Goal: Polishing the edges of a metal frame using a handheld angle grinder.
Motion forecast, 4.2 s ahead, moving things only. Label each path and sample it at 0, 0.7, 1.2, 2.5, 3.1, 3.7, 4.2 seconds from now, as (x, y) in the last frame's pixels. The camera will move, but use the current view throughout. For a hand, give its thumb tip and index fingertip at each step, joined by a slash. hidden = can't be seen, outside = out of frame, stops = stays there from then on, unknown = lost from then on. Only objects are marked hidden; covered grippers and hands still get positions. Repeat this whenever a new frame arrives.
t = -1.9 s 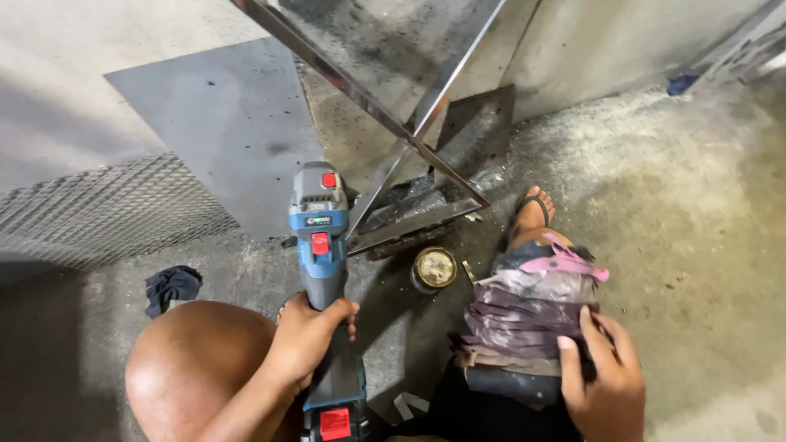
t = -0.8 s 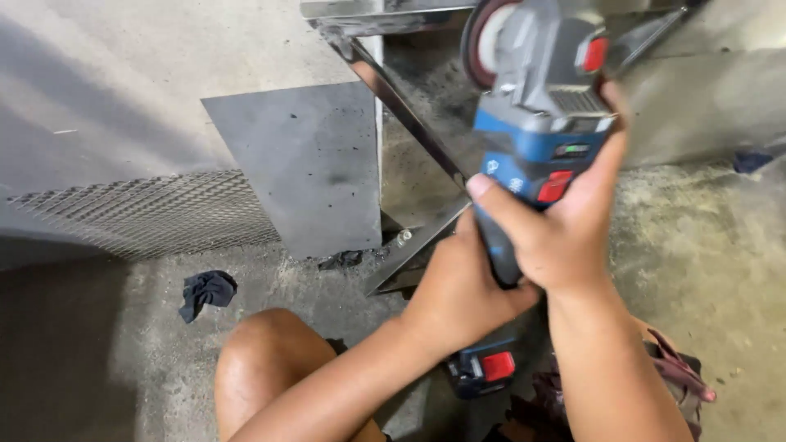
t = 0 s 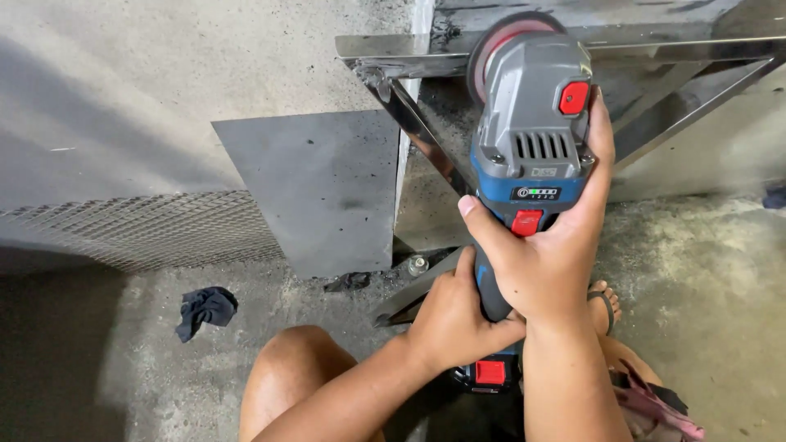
blue and gray cordless angle grinder: (522, 206) (490, 192) (486, 190) (463, 194) (439, 184) (419, 183) (428, 185)
left hand: (522, 315)/(484, 273) (510, 297)/(465, 243) (500, 285)/(463, 236) (488, 280)/(458, 237) (481, 275)/(455, 241) (474, 277)/(451, 236) (477, 281)/(445, 237)
right hand: (471, 195)/(593, 99) (436, 182)/(538, 77) (429, 178)/(526, 81) (411, 188)/(501, 92) (384, 182)/(459, 65) (364, 184)/(428, 59) (366, 185)/(428, 66)

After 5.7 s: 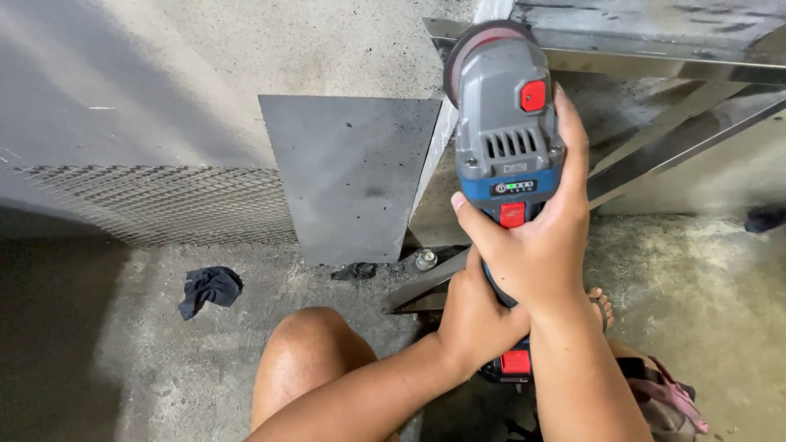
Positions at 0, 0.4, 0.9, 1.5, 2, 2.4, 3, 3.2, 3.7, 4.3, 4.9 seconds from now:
blue and gray cordless angle grinder: (510, 201) (504, 207) (501, 210) (498, 217) (494, 217) (504, 229) (485, 233) (495, 239) (493, 210) (536, 211) (522, 216)
left hand: (536, 292)/(498, 246) (533, 296)/(499, 250) (531, 298)/(501, 253) (534, 299)/(505, 255) (535, 295)/(510, 252) (537, 306)/(513, 269) (521, 304)/(524, 294) (523, 312)/(523, 302) (524, 288)/(518, 270) (525, 293)/(496, 259) (531, 295)/(509, 253)
right hand: (462, 195)/(555, 95) (456, 202)/(544, 101) (454, 206)/(540, 107) (454, 211)/(540, 110) (454, 214)/(544, 108) (466, 225)/(569, 127) (452, 228)/(557, 132) (461, 232)/(565, 147) (457, 203)/(564, 111) (497, 193)/(647, 143) (487, 199)/(624, 142)

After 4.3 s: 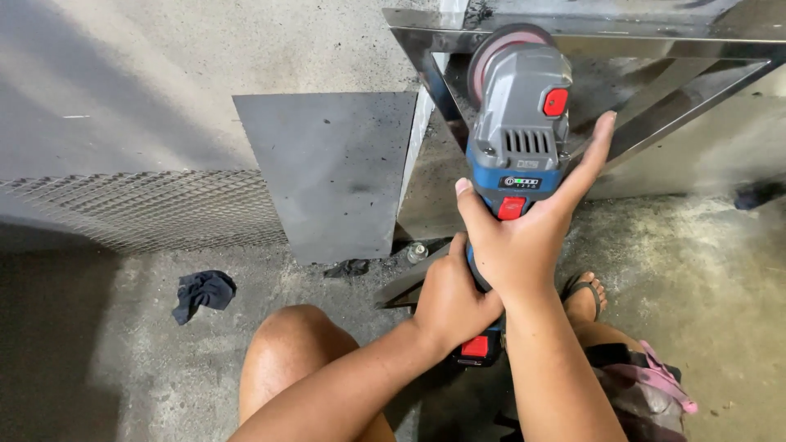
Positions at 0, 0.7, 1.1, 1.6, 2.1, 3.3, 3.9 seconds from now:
blue and gray cordless angle grinder: (510, 196) (496, 202) (486, 208) (497, 200) (508, 195) (510, 185) (501, 187)
left hand: (505, 279)/(477, 247) (510, 281)/(489, 240) (510, 278)/(488, 238) (505, 272)/(485, 232) stops
right hand: (467, 180)/(606, 122) (458, 187)/(584, 122) (453, 195)/(569, 131) (461, 182)/(576, 122) (470, 174)/(586, 118) (469, 166)/(576, 103) (460, 175)/(546, 132)

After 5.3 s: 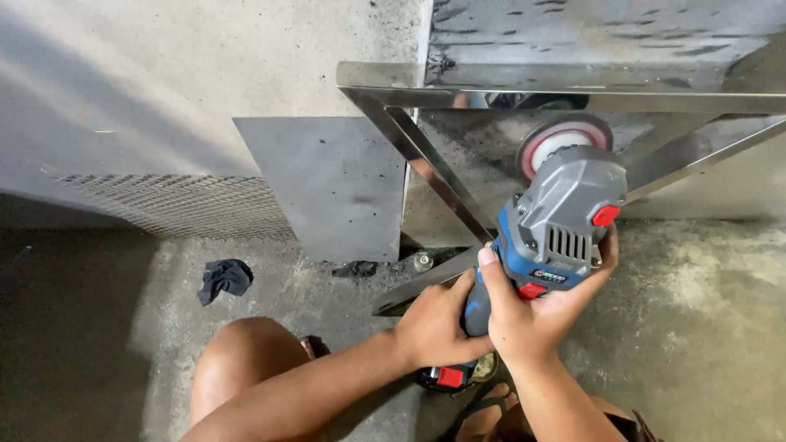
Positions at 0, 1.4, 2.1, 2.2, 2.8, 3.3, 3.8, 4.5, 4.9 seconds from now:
blue and gray cordless angle grinder: (531, 270) (503, 150) (468, 149) (463, 155) (472, 162) (479, 160) (443, 160) (436, 162) (445, 181)
left hand: (498, 335)/(484, 280) (501, 227)/(475, 198) (475, 215)/(464, 191) (475, 215)/(465, 190) (490, 218)/(482, 190) (488, 225)/(480, 197) (471, 215)/(472, 190) (472, 221)/(475, 198) (473, 226)/(474, 195)
right hand: (495, 252)/(601, 222) (461, 148)/(510, 115) (423, 137)/(473, 91) (419, 144)/(469, 93) (428, 150)/(484, 93) (436, 148)/(490, 100) (400, 155)/(439, 93) (395, 156)/(426, 104) (408, 178)/(447, 121)

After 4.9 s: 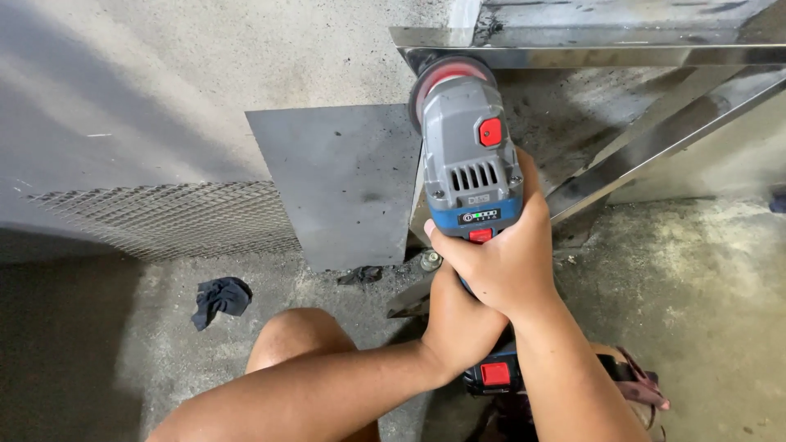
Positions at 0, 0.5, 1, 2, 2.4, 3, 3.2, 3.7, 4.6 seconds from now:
blue and gray cordless angle grinder: (478, 225) (474, 227) (456, 214) (454, 210) (473, 223) (467, 207) (465, 208) (474, 220) (456, 208)
left hand: (509, 276)/(510, 239) (510, 277)/(513, 246) (508, 264)/(511, 237) (501, 264)/(504, 243) (509, 274)/(502, 238) (503, 264)/(495, 228) (500, 261)/(494, 225) (509, 270)/(499, 231) (494, 260)/(497, 234)
right hand: (436, 223)/(483, 157) (433, 228)/(480, 155) (415, 220)/(465, 129) (409, 213)/(458, 127) (426, 222)/(474, 160) (414, 204)/(462, 142) (414, 204)/(462, 141) (425, 216)/(473, 160) (408, 207)/(455, 143)

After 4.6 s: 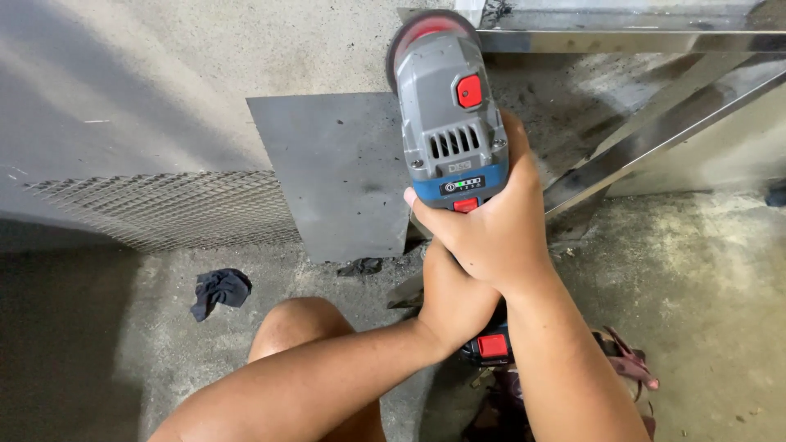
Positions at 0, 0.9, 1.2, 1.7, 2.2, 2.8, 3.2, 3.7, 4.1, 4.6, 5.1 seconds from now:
blue and gray cordless angle grinder: (463, 194) (451, 194) (461, 200) (463, 202) (463, 195) (478, 209) (484, 209) (465, 194) (469, 199) (481, 213) (490, 217)
left hand: (500, 247)/(503, 221) (492, 248)/(493, 223) (501, 255)/(502, 228) (503, 257)/(501, 228) (501, 248)/(490, 215) (515, 260)/(504, 220) (519, 263)/(506, 220) (503, 247)/(497, 216) (504, 252)/(497, 222) (513, 264)/(500, 223) (518, 271)/(504, 230)
right hand: (415, 192)/(463, 127) (402, 195)/(462, 113) (413, 200)/(474, 125) (416, 202)/(471, 135) (412, 191)/(470, 119) (429, 204)/(489, 139) (435, 205)/(492, 141) (415, 192)/(467, 119) (420, 194)/(473, 128) (433, 207)/(487, 149) (439, 212)/(493, 151)

